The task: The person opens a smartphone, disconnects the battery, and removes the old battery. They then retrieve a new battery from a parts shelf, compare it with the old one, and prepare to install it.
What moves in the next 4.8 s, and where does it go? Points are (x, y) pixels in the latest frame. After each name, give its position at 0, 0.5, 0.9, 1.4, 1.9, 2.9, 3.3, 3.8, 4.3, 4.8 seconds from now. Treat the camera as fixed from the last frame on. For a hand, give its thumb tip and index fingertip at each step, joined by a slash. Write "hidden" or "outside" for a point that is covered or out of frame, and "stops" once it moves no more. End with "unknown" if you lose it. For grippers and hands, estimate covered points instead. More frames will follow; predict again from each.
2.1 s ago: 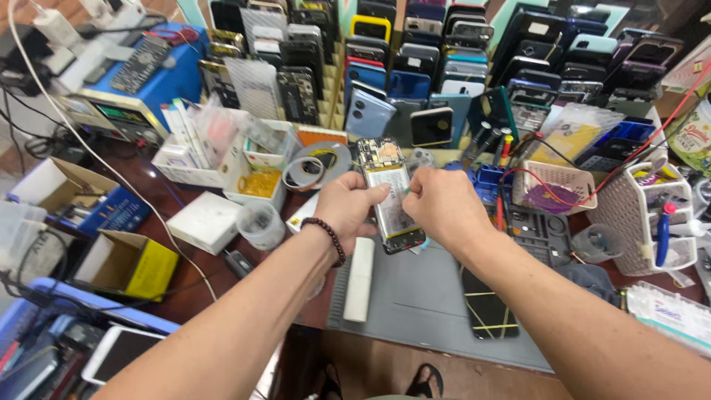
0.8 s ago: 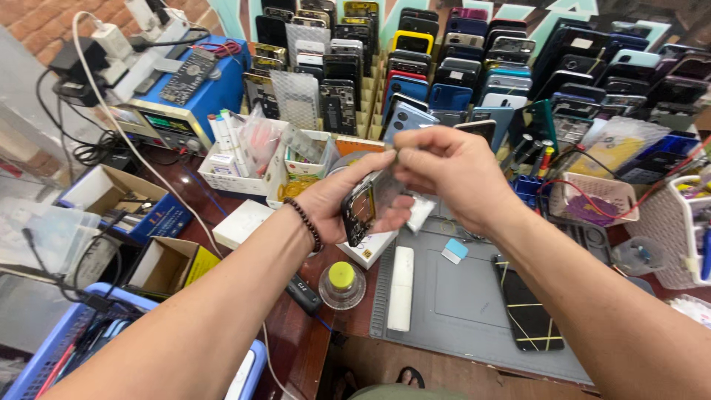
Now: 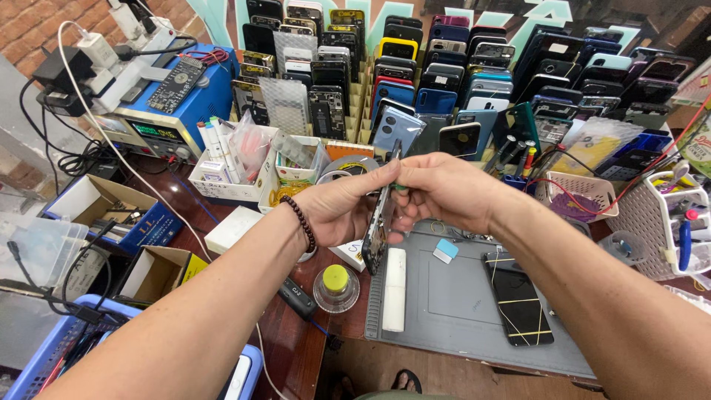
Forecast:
opened smartphone chassis: (381, 213) (378, 215) (362, 189) (428, 282) (446, 283) stops
bare silver battery with yellow edges: (384, 206) (384, 199) (407, 172) (454, 194) (458, 179) (439, 133) (428, 139) (443, 129) (424, 150) (426, 141)
left hand: (392, 164)/(404, 200) (393, 165)/(412, 193) (367, 158)/(398, 163) (428, 266)/(430, 261) (397, 178)/(432, 213) (426, 117)/(444, 122) (422, 132)/(417, 137) (432, 112)/(445, 113) (418, 141)/(412, 150) (412, 125)/(423, 129)
right hand: (392, 170)/(396, 190) (397, 159)/(401, 182) (432, 151)/(433, 142) (468, 182)/(463, 174) (463, 191)/(460, 175) (466, 123)/(439, 125) (434, 135)/(436, 149) (465, 110)/(441, 112) (431, 139)/(433, 145) (442, 122)/(426, 129)

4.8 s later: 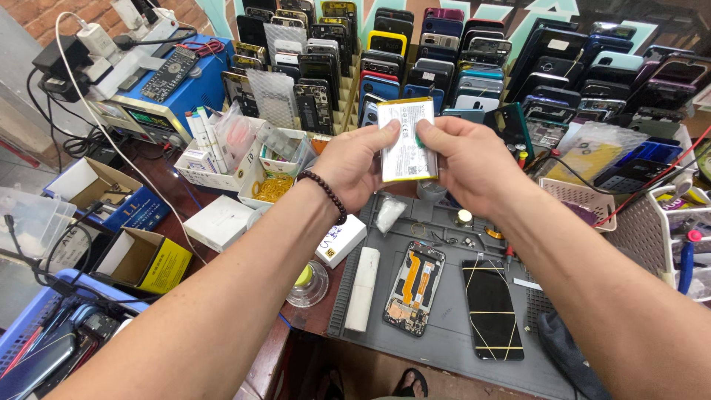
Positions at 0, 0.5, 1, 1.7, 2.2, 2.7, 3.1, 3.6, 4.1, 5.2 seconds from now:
bare silver battery with yellow edges: (408, 140) (406, 138) (410, 136) (406, 142) (395, 129) (403, 133) (401, 141) (400, 142) (396, 153) (412, 160)
left hand: (393, 122)/(407, 128) (400, 121)/(407, 131) (387, 112)/(413, 121) (402, 140)/(401, 141) (381, 117)/(387, 112) (386, 120)/(395, 113) (383, 129)/(383, 126) (379, 130)/(387, 119) (346, 95)/(387, 117) (396, 140)/(402, 133)
right hand: (422, 121)/(409, 127) (419, 126)/(410, 132) (420, 129)/(406, 122) (412, 138)/(409, 140) (442, 100)/(406, 126) (427, 119)/(412, 121) (416, 137)/(409, 132) (412, 139)/(407, 130) (416, 142)/(406, 138) (429, 143)/(418, 145)

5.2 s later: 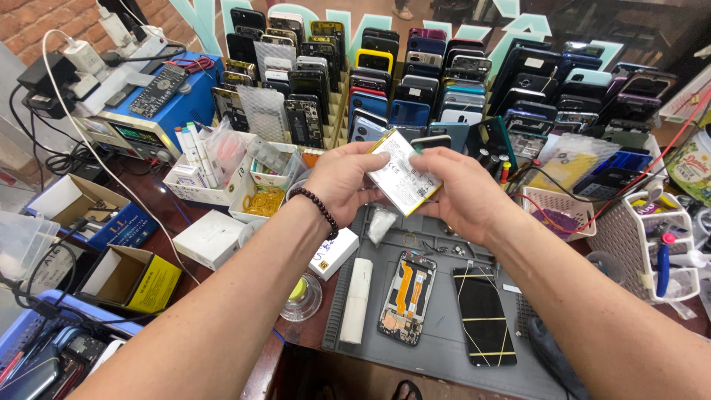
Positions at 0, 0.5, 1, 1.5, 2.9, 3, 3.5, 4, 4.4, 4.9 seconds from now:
opened smartphone chassis: (408, 297) (408, 297) (408, 297) (408, 297) (438, 204) (455, 188) (581, 193) outside outside outside
bare silver battery with yellow edges: (402, 171) (413, 174) (452, 193) (479, 210) (532, 220) (540, 219) (623, 242) outside outside outside
left hand: (385, 152)/(391, 145) (402, 160)/(402, 157) (444, 185)/(450, 184) (460, 199)/(465, 199) (417, 198)/(424, 198) (431, 188)/(438, 186) (518, 172)/(533, 184) (697, 294)/outside outside outside
right hand: (417, 154)/(407, 157) (436, 153)/(422, 159) (475, 174)/(461, 182) (490, 206)/(481, 201) (543, 210)/(528, 202) (552, 209)/(529, 203) (646, 233)/(628, 221) outside outside outside

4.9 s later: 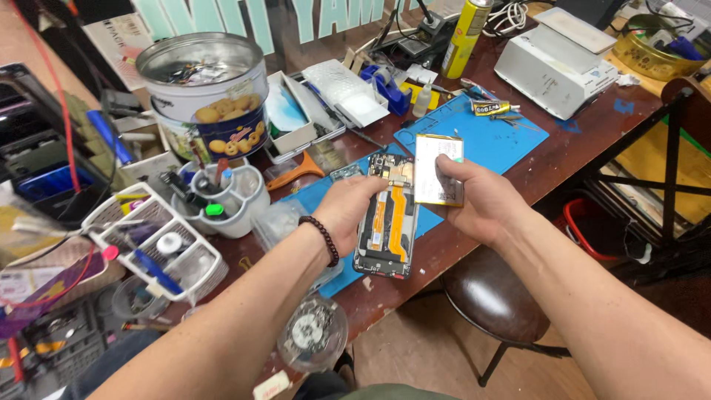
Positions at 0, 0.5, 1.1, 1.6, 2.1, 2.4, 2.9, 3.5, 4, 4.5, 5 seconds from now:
opened smartphone chassis: (387, 216) (409, 169) (414, 188) (461, 150) (461, 150) (461, 150) hidden hidden hidden hidden hidden
bare silver battery with yellow edges: (439, 170) (466, 184) (449, 186) (458, 162) (605, 166) outside outside hidden hidden hidden outside
left hand: (387, 182)/(395, 186) (382, 165)/(390, 167) (384, 194)/(379, 191) (456, 155)/(451, 158) (614, 152)/(617, 152) outside outside unknown
right hand: (442, 159)/(430, 158) (471, 181)/(465, 178) (459, 190)/(454, 183) (475, 151)/(460, 153) (629, 156)/(615, 151) outside outside unknown

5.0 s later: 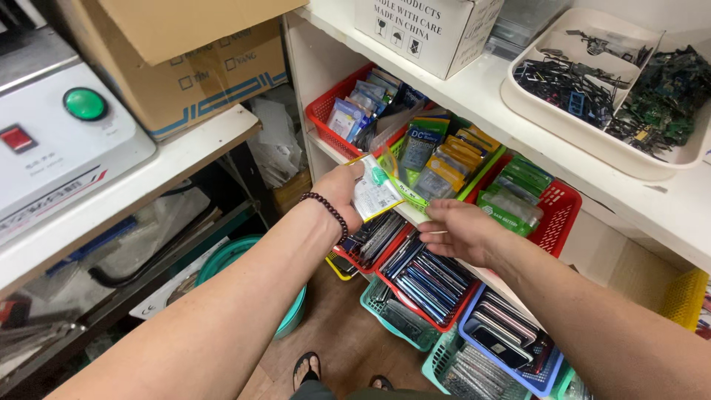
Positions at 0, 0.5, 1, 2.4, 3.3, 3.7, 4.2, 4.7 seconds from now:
bare silver battery with yellow edges: (374, 189) (365, 206) (376, 240) (412, 247) (439, 262) (438, 255) (439, 247) (410, 247)
lime green basket of battery packets: (442, 164) (453, 166) (436, 180) (425, 181) stops
red basket of green packets: (527, 208) (527, 208) (527, 208) (527, 208) (527, 208) (527, 208) (516, 220) (522, 238)
bunch of green-topped battery packets: (509, 211) (509, 211) (509, 211) (489, 222) (493, 223) (484, 237) (496, 260) (496, 260)
left hand: (362, 161)/(377, 164) (362, 200)/(372, 178) (377, 223)/(383, 221) (412, 227)/(420, 226) (443, 242)/(446, 243) (434, 242)/(425, 219) (436, 234)/(443, 231) (407, 232)/(411, 232)
right hand: (428, 208)/(427, 207) (435, 233)/(445, 198) (419, 250)/(434, 221) (486, 214)/(512, 204) (500, 209)/(522, 187) (494, 222)/(501, 227) (524, 272)/(515, 274) (542, 282)/(529, 280)

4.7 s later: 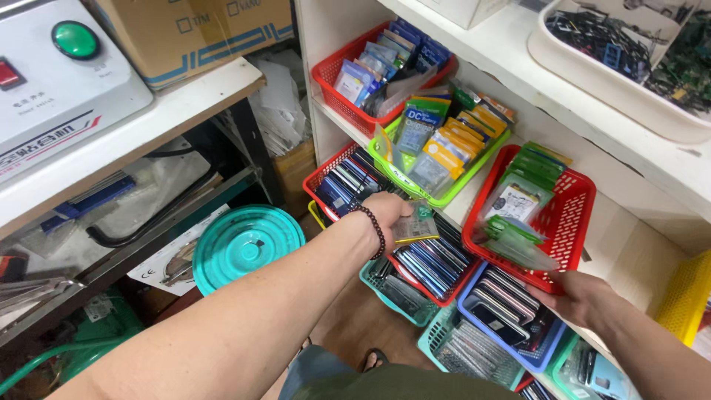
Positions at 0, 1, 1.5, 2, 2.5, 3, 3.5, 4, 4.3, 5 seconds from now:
bare silver battery with yellow edges: (413, 222) (384, 187) (391, 192) (400, 185) (388, 185) (382, 184) (403, 171) (390, 160) (385, 159) (362, 126)
battery in clear bag with blue header: hidden (432, 109) (432, 109) (432, 109) (447, 113) (455, 106) (423, 128) (395, 106) (388, 100) (394, 74)
bunch of blue-green DC battery packets: (420, 124) (412, 145) (409, 147) (408, 153) (412, 147) (412, 147) hidden hidden hidden hidden
left hand: (412, 207)/(415, 208) (383, 164)/(389, 172) (391, 170)/(397, 176) (396, 164)/(403, 168) (386, 163)/(396, 165) (382, 161)/(391, 167) (411, 135)/(420, 140) (386, 120)/(396, 127) (377, 118)/(389, 119) (347, 119)/(348, 104)
right hand: (545, 264)/(532, 262) (447, 169)/(444, 143) (433, 176)/(431, 137) (427, 174)/(426, 148) (467, 103)/(469, 75) (467, 107)/(479, 104) (441, 112)/(434, 108) (440, 99)/(427, 103) (429, 101)/(424, 109) (434, 88)/(427, 92)

